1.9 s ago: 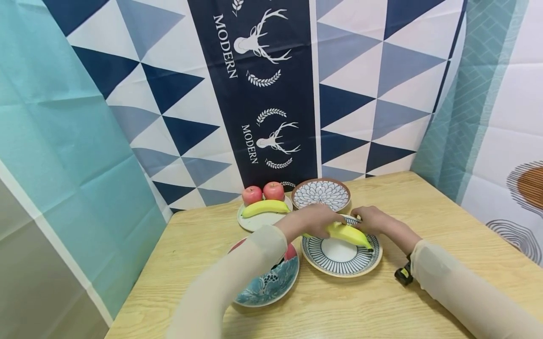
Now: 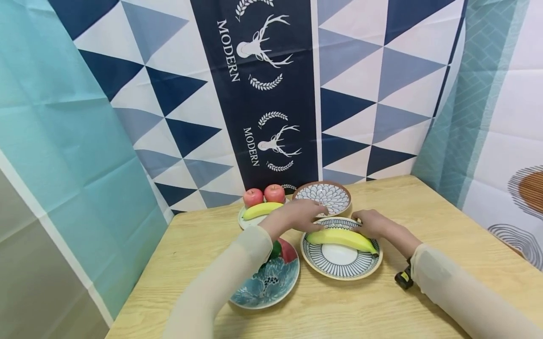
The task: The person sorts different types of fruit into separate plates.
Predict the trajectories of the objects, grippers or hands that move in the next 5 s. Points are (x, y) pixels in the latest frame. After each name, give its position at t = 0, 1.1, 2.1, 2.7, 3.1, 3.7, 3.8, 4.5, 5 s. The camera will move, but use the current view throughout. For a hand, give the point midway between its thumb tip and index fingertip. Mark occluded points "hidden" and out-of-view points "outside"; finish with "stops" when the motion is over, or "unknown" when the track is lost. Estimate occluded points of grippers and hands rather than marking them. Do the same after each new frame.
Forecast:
yellow banana: (263, 208) (272, 207) (273, 207) (274, 209) (274, 209) (276, 204) (276, 202) (287, 196) (300, 198)
left hand: (334, 223) (284, 208) (284, 209) (284, 209) (284, 208) (285, 205) (286, 203) (297, 199) (309, 200)

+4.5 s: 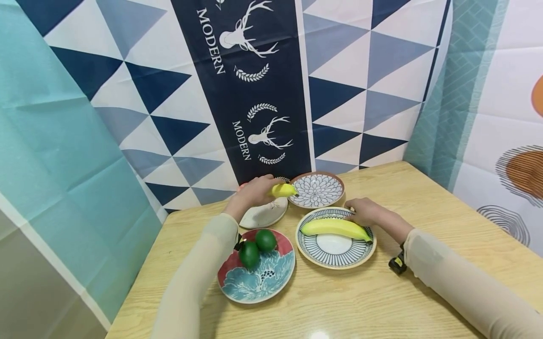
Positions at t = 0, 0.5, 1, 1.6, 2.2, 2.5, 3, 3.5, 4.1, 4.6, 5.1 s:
yellow banana: (278, 190) (291, 191) (310, 202) (326, 222) (338, 237) (338, 239) (339, 241) (337, 240) (336, 240) stops
left hand: (289, 192) (302, 193) (323, 205) (336, 222) (347, 236) (346, 239) (348, 240) (347, 239) (344, 239) (344, 239) (325, 218)

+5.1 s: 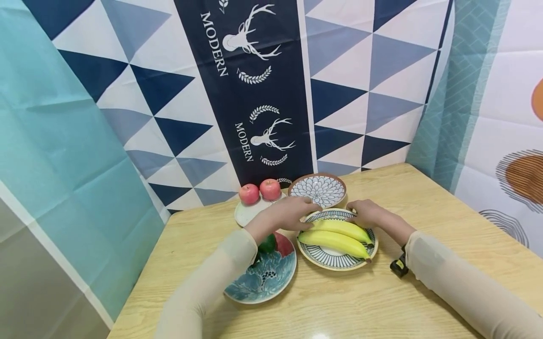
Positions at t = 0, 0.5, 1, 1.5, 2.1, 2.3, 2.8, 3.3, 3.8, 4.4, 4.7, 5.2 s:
left hand: (326, 220) (306, 200) (296, 194) (289, 190) (285, 187) (284, 187) (287, 188) (287, 189) (287, 192) (286, 197) stops

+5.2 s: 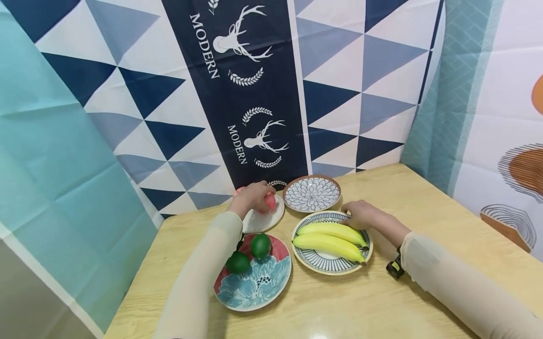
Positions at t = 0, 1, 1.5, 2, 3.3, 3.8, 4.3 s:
red apple: (269, 202) (268, 202) (269, 203) (269, 202) (279, 188) (297, 185) (305, 182)
left hand: (281, 202) (280, 201) (281, 201) (280, 201) (291, 189) (309, 187) (318, 183)
right hand: (351, 221) (343, 186) (344, 193) stops

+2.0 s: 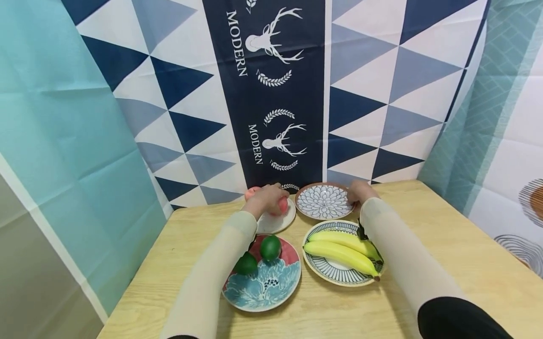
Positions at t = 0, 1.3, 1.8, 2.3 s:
red apple: (283, 204) (295, 192) (312, 190) (321, 188)
left hand: (294, 205) (307, 194) (325, 193) (334, 190)

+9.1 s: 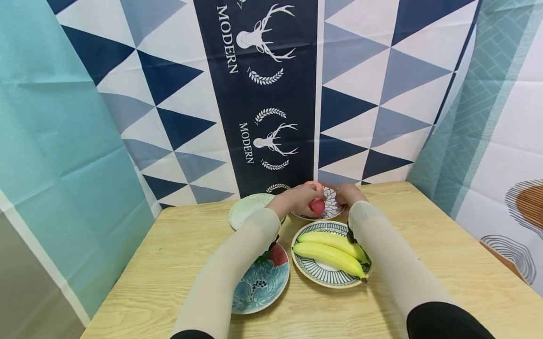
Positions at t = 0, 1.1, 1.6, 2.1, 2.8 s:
left hand: (331, 209) (326, 205) (309, 194) (289, 182) (261, 180)

